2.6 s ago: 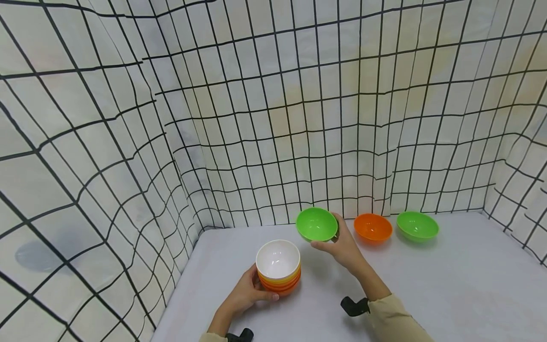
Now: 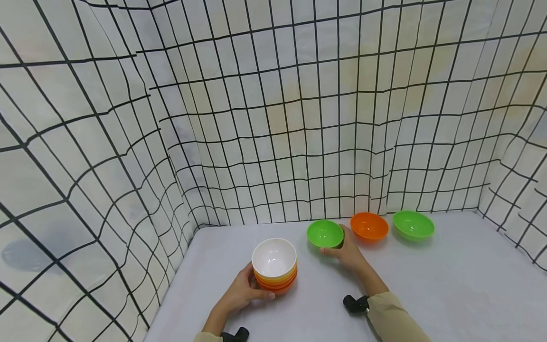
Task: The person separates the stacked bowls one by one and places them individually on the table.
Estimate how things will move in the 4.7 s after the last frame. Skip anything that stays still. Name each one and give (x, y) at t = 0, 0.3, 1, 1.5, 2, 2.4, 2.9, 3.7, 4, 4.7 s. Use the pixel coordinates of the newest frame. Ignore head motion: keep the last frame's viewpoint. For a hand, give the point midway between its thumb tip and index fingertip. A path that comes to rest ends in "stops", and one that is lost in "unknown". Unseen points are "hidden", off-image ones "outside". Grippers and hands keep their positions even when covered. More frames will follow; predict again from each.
right hand: (320, 236) (318, 234) (321, 230) (323, 229) (321, 229) (321, 230) (324, 228) (304, 217) (288, 227) (270, 253)

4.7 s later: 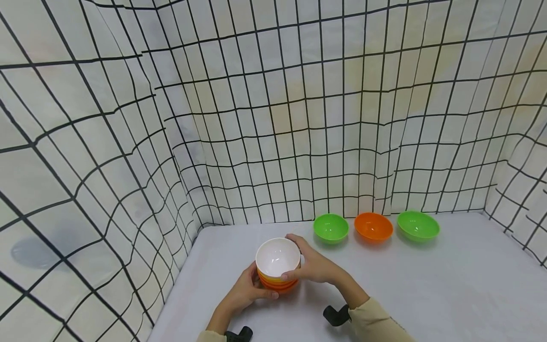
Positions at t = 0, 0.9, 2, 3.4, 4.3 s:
white plastic bowl: (278, 258) (278, 259) (285, 246) (297, 237) (328, 243)
right hand: (274, 252) (271, 254) (277, 244) (287, 236) (319, 241)

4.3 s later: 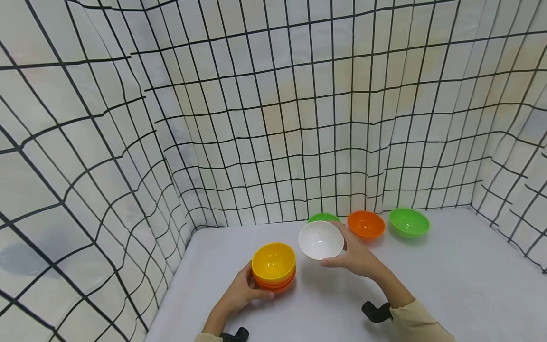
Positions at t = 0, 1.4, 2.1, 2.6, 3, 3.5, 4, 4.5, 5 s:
white plastic bowl: (321, 241) (412, 255) (427, 255) (434, 254) stops
right hand: (313, 240) (403, 254) (420, 253) (427, 252) (428, 251) (427, 251) (429, 251) (428, 251) (429, 240)

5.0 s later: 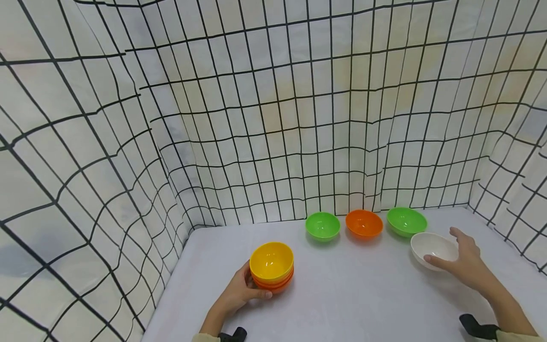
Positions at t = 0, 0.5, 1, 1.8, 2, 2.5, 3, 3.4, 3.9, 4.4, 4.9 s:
yellow plastic bowl: (272, 262) (272, 262) (272, 262) (271, 261) (272, 261) (271, 261) (271, 262) (271, 260) (274, 255) (280, 249) (287, 246)
right hand: (427, 239) (365, 242) (299, 259) (268, 257) (267, 257) (265, 257) (265, 257) (266, 256) (268, 252) (273, 246) (280, 243)

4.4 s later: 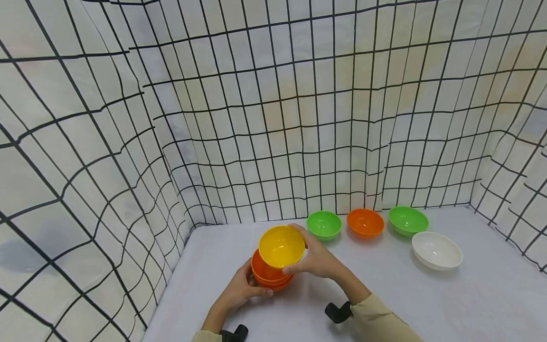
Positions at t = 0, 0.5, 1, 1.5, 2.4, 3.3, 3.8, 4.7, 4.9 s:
yellow plastic bowl: (282, 247) (289, 244) (296, 245) (310, 248) (344, 253) (374, 254) (377, 254) stops
right hand: (275, 244) (282, 241) (289, 242) (303, 245) (335, 251) (365, 250) (368, 251) stops

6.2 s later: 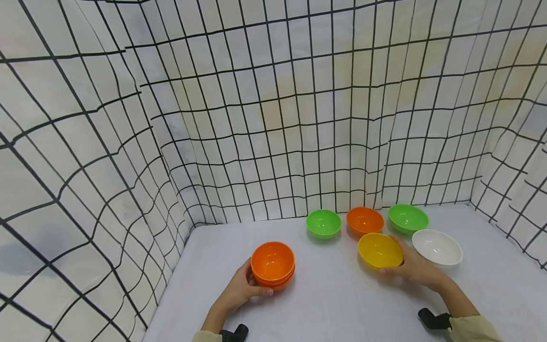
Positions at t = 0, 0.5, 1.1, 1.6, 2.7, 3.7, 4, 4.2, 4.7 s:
orange plastic bowl: (273, 262) (273, 262) (273, 262) (273, 262) (273, 262) (273, 261) (274, 260) (275, 258) (282, 249)
right hand: (372, 251) (373, 247) (342, 242) (289, 257) (267, 259) (268, 258) (269, 257) (270, 255) (276, 247)

